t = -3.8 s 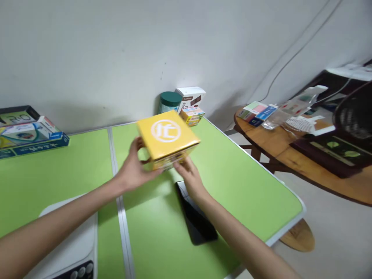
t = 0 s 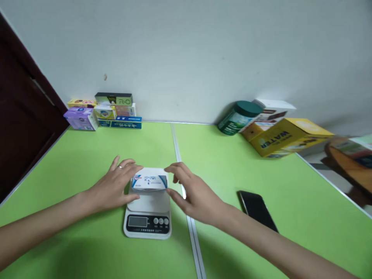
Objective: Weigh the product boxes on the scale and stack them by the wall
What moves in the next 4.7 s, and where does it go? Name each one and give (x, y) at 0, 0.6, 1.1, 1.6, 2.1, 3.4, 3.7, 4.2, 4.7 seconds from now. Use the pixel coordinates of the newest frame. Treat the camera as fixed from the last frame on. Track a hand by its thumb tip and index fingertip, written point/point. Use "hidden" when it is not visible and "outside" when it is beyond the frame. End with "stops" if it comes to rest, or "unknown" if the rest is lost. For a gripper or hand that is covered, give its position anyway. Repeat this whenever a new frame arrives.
white and blue soap box: (149, 182) (157, 182) (151, 183) (230, 149) (249, 133) hidden hidden (245, 133) (245, 133)
white and yellow soap box: (105, 112) (105, 112) (105, 112) (105, 112) hidden (111, 113) (111, 113) (130, 147) (147, 178)
left hand: (139, 194)/(145, 171) (148, 191)/(150, 175) (143, 189)/(145, 180) (224, 153)/(220, 148) (242, 136)/(242, 129) (108, 122)/(108, 109) (106, 120)/(109, 112) (125, 150)/(126, 133) (135, 185)/(139, 169)

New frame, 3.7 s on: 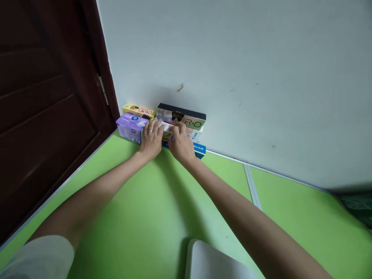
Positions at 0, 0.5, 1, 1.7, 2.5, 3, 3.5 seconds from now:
white and yellow soap box: (166, 129) (203, 216) outside outside outside outside outside
left hand: (158, 137)/(164, 126) (193, 218)/(204, 190) outside/(215, 270) outside outside outside outside/(233, 257)
right hand: (170, 137)/(168, 129) (233, 233)/(232, 228) outside outside outside outside outside

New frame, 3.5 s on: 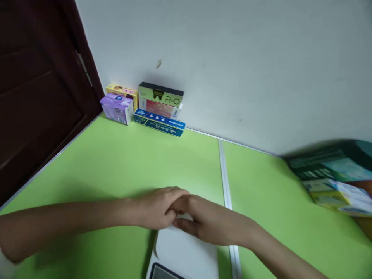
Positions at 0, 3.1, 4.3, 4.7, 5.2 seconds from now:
black and green toothpaste box: (161, 95) outside (367, 245) stops
blue toothpaste box: (159, 123) (159, 123) (159, 123) (162, 124) (179, 142)
left hand: (175, 213)/(193, 196) outside (201, 193)/(206, 169) (147, 126)/(132, 116) (156, 154)/(143, 130)
right hand: (177, 223)/(173, 231) outside (208, 202)/(193, 181) (178, 132)/(178, 128) (206, 155)/(200, 148)

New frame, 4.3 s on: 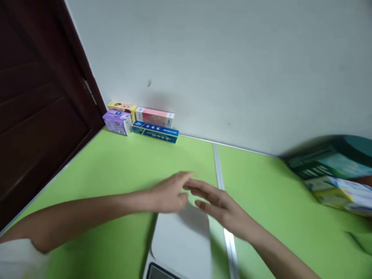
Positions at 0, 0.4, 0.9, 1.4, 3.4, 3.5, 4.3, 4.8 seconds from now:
blue toothpaste box: (155, 132) (161, 134) (176, 150) (183, 218) (305, 182) (308, 182) (305, 180) (305, 180)
left hand: (189, 192)/(195, 171) (144, 136)/(132, 127) (151, 160)/(140, 140) (144, 261)/(131, 208) (313, 168)/(323, 160) (314, 172)/(326, 163) (150, 141)/(145, 124) (146, 124)/(136, 112)
right hand: (194, 199)/(182, 182) (172, 140)/(172, 136) (195, 158)/(190, 153) outside/(242, 243) outside/(356, 214) outside/(354, 216) (168, 146)/(168, 139) (167, 124)/(168, 115)

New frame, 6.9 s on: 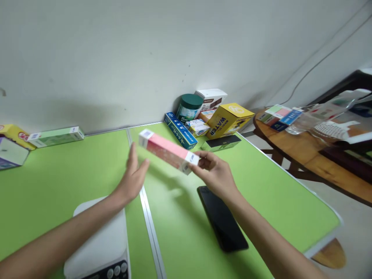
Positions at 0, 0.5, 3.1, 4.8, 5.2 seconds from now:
pink toothpaste box: (169, 151) (183, 115) (175, 121) stops
light green toothpaste box: (56, 137) (56, 137) (102, 222) (185, 107) (186, 110)
left hand: (148, 157)/(135, 142) (187, 122)/(177, 119) outside/(47, 253) (191, 118)/(184, 115) (154, 160)/(154, 152)
right hand: (188, 164)/(191, 157) (187, 126)/(195, 126) unknown

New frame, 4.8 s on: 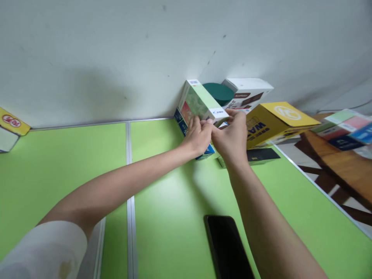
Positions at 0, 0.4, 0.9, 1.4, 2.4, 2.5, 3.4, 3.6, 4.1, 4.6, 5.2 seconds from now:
purple tissue pack: (7, 140) (7, 140) (7, 140) (19, 146) (56, 228) (63, 229) (179, 119) (178, 116) (178, 121) stops
yellow cookie box: (13, 122) (13, 122) (13, 122) (13, 122) (13, 122) (13, 122) (13, 122) (13, 122) (13, 122) (13, 122) (52, 151)
left hand: (210, 119)/(200, 112) (141, 181)/(147, 163) outside outside outside (2, 270)/(12, 207) (182, 130)/(170, 122) (178, 121)/(167, 116) (123, 159)/(133, 151) outside outside
right hand: (208, 120)/(224, 111) (134, 188)/(126, 169) (12, 172)/(11, 158) outside outside/(74, 201) outside/(66, 222) (172, 142)/(177, 130) (167, 136)/(171, 127) (113, 163)/(116, 156) (12, 147)/(19, 129) (30, 172)/(36, 146)

